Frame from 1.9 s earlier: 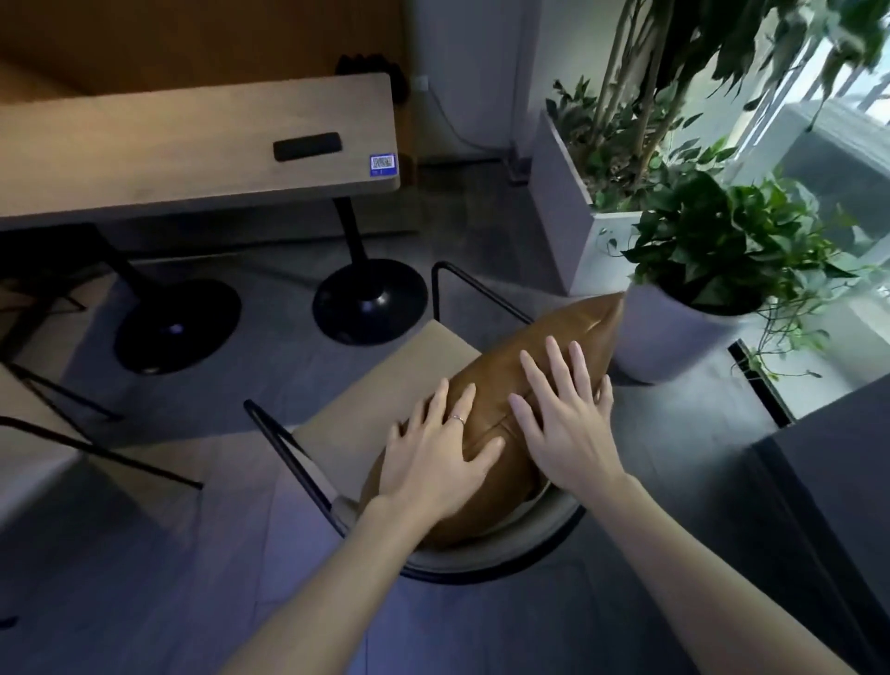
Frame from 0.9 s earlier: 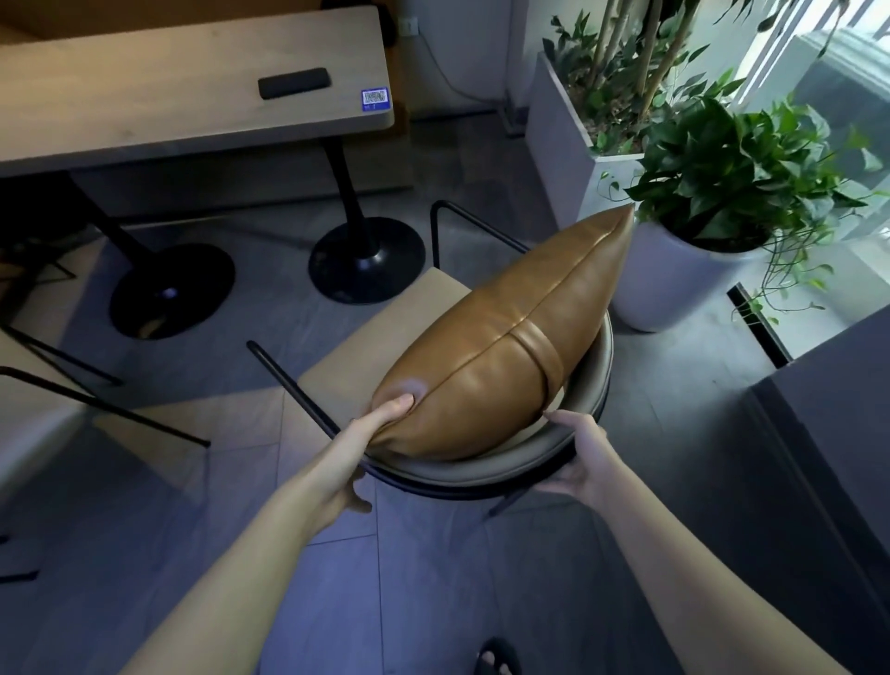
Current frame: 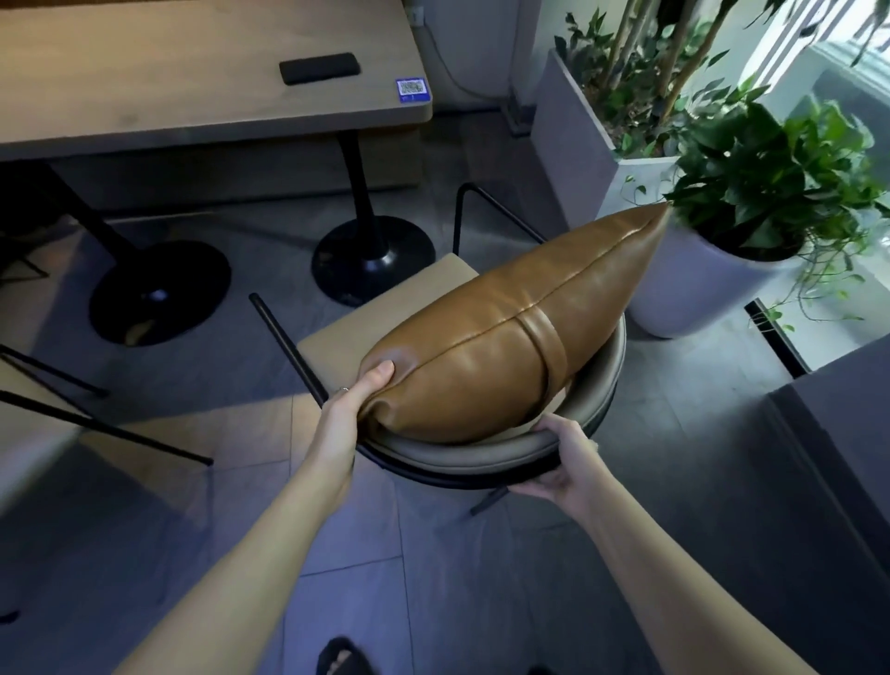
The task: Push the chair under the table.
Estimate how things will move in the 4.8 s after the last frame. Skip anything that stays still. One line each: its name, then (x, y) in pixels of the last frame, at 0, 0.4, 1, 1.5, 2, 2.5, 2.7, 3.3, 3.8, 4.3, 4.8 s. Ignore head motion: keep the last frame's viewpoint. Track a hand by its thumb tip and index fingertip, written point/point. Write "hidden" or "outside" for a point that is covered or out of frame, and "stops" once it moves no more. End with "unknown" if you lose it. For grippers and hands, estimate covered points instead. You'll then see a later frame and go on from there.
beige armchair with brown leather cushion: (470, 362) (414, 333) (412, 329) (397, 317) (358, 294) (353, 286) (344, 289) (310, 302) (310, 296) stops
left hand: (393, 368)/(405, 369) (287, 307)/(302, 310) (263, 283)/(283, 288) (232, 254)/(251, 257) (175, 206)/(195, 210) (179, 176)/(162, 140) (317, 173)/(291, 120) (395, 233)/(388, 166) (394, 226)/(384, 159) (394, 214)/(376, 157) (413, 206)/(391, 152)
right hand: (527, 429)/(552, 430) (429, 386)/(464, 397) (405, 377)/(445, 389) (369, 351)/(406, 373) (307, 308)/(348, 337) (341, 304)/(380, 330) (371, 291)/(391, 316) (363, 291)/(394, 313) (357, 287)/(389, 310) (356, 258)/(388, 304) (382, 261)/(425, 269)

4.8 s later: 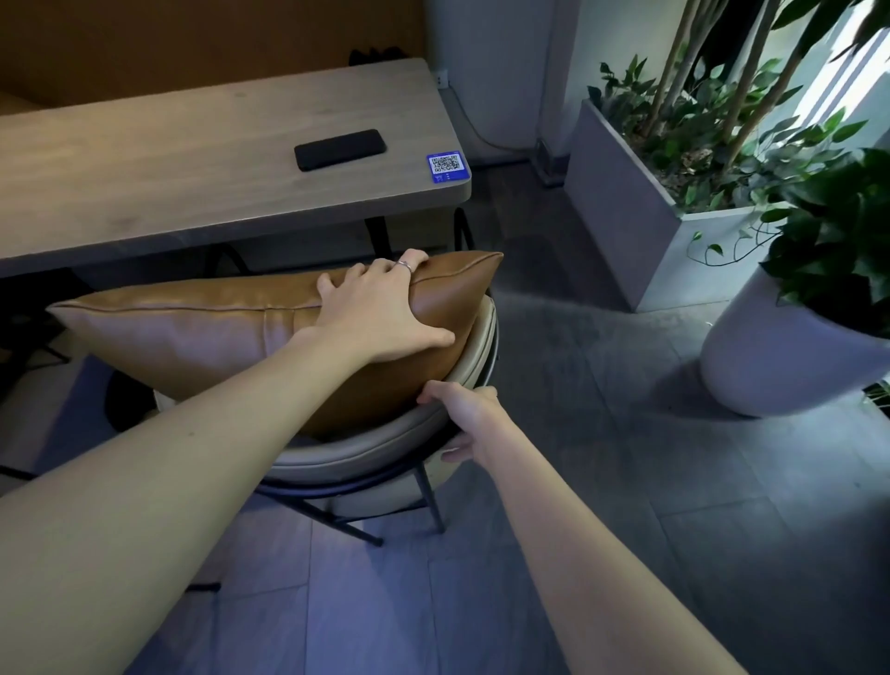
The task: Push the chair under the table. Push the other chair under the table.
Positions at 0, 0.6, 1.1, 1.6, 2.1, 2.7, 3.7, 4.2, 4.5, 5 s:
beige armchair with brown leather cushion: (323, 392) (320, 394) (325, 394) (347, 400) (281, 411) stops
left hand: (455, 331)/(422, 256) (456, 329)/(423, 256) (445, 336)/(417, 252) (197, 267)/(173, 179) unknown
right hand: (415, 398)/(468, 389) (415, 397)/(479, 381) (416, 390)/(478, 384) (367, 298)/(398, 294) unknown

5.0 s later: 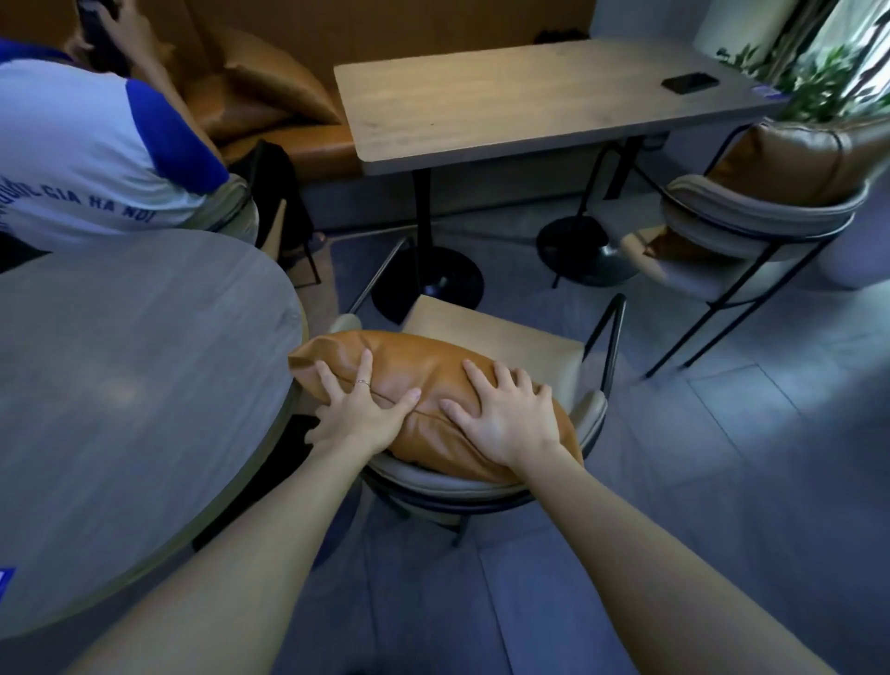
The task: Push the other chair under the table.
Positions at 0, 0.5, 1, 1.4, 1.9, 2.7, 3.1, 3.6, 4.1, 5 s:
beige armchair with brown leather cushion: (459, 411) (468, 417) (468, 413) (469, 415) (474, 393) (469, 348) (475, 333) (481, 325) (492, 316) (507, 299)
left hand: (419, 386)/(364, 347) (391, 385)/(345, 378) (383, 366)/(342, 375) (380, 352)/(351, 365) (406, 328)/(375, 348) (434, 270)/(378, 313) (445, 258)/(397, 302) (439, 232)/(400, 277) (444, 218)/(414, 259) (447, 219)/(410, 261)
right hand: (444, 398)/(467, 360) (501, 386)/(522, 398) (484, 446)/(567, 437) (482, 466)/(570, 470) (511, 420)/(589, 411) (531, 338)/(551, 329) (542, 309)/(549, 304) (534, 296)/(570, 290) (541, 286)/(569, 278) (538, 278)/(569, 280)

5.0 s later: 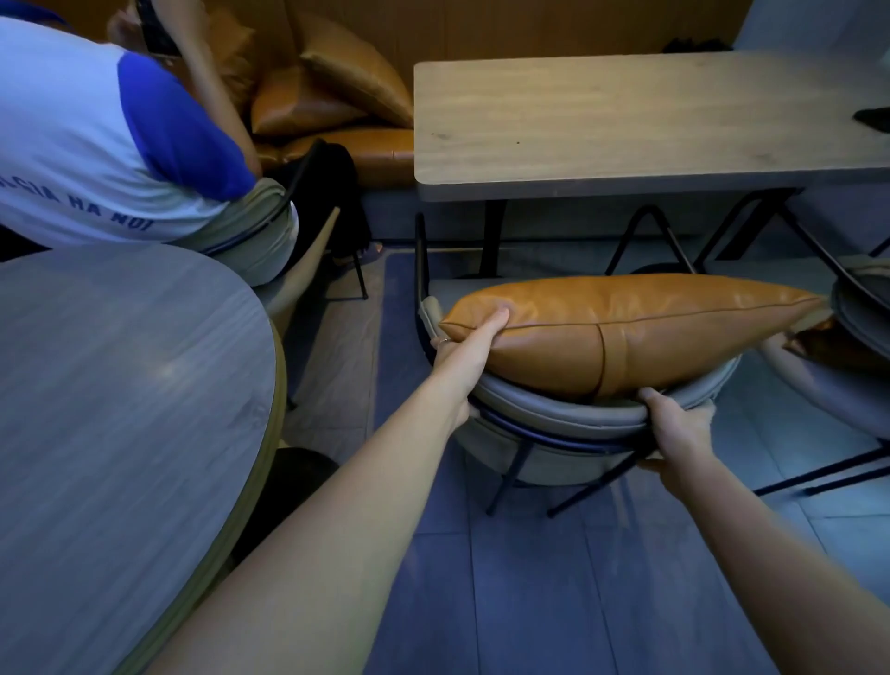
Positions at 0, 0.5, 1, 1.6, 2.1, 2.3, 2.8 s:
left hand: (515, 299)/(454, 333) (510, 308)/(448, 339) (511, 305)/(451, 336) (515, 305)/(456, 337) (504, 315)/(442, 336) stops
right hand: (638, 389)/(686, 396) (615, 398)/(678, 404) (621, 395)/(675, 406) (528, 423)/(547, 417) (509, 439)/(525, 398) stops

